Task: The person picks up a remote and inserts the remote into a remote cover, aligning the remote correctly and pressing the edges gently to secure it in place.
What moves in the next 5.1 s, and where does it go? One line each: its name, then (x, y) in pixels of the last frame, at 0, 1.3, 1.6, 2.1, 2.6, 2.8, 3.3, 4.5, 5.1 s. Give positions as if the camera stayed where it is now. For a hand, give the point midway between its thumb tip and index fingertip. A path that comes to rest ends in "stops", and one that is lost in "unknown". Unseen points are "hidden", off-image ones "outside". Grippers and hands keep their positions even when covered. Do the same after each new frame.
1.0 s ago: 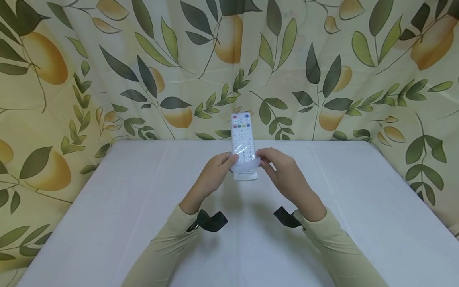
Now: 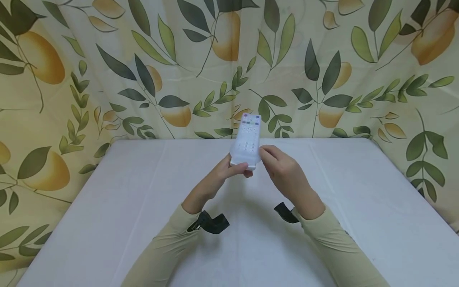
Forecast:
white remote control: (247, 141) (244, 136) (249, 136) (248, 138) (246, 138) (245, 137) (245, 133) (238, 130) (233, 146)
translucent remote cover: (247, 143) (244, 138) (248, 138) (248, 140) (246, 140) (245, 140) (245, 136) (239, 132) (236, 147)
left hand: (259, 158) (257, 159) (256, 156) (261, 158) (258, 161) (257, 160) (254, 158) (252, 153) (255, 167)
right hand: (268, 156) (269, 163) (268, 161) (271, 155) (267, 164) (267, 165) (263, 166) (256, 159) (265, 148)

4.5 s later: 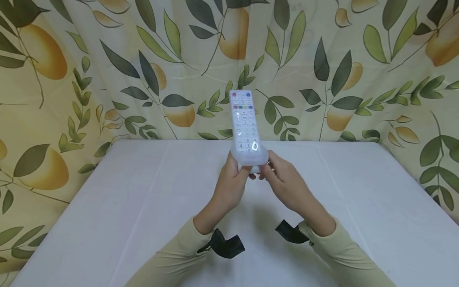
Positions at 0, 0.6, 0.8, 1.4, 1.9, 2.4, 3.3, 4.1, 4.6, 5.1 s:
white remote control: (245, 129) (240, 147) (251, 160) (259, 168) (260, 169) (257, 172) (226, 151) (229, 161) (222, 153) (223, 157)
translucent remote cover: (246, 132) (242, 147) (248, 162) (254, 175) (253, 180) (253, 182) (230, 163) (231, 172) (225, 165) (226, 165)
left hand: (260, 154) (262, 169) (257, 184) (254, 170) (256, 175) (250, 175) (219, 147) (233, 158) (222, 149) (224, 153)
right hand: (264, 161) (274, 149) (276, 151) (266, 163) (266, 166) (263, 169) (265, 168) (254, 177) (256, 174) (265, 177)

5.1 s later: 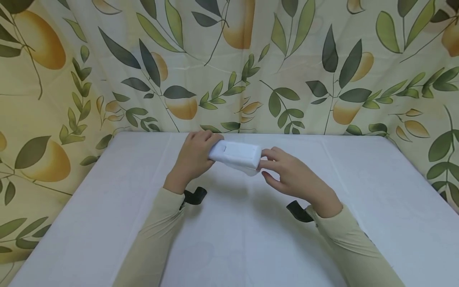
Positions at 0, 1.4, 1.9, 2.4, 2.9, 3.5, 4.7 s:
white remote control: (226, 151) (228, 162) (230, 165) (231, 165) (215, 156) (234, 156) (238, 161)
translucent remote cover: (229, 159) (230, 166) (231, 169) (231, 167) (215, 158) (234, 158) (238, 161)
left hand: (227, 148) (230, 159) (232, 162) (233, 160) (217, 151) (237, 148) (257, 156)
right hand: (269, 172) (275, 174) (275, 178) (270, 173) (269, 165) (259, 160) (266, 161)

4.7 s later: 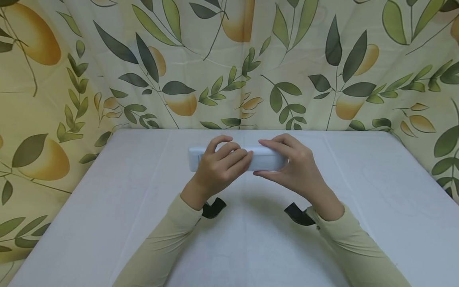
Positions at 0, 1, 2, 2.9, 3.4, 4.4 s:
white remote control: (238, 159) (241, 128) (262, 131) (248, 134) (238, 139) (252, 152)
translucent remote cover: (238, 159) (241, 128) (262, 131) (248, 134) (238, 139) (252, 152)
left hand: (258, 153) (253, 149) (255, 154) (250, 149) (252, 140) (233, 164)
right hand: (267, 159) (274, 141) (266, 147) (259, 153) (256, 158) (274, 152)

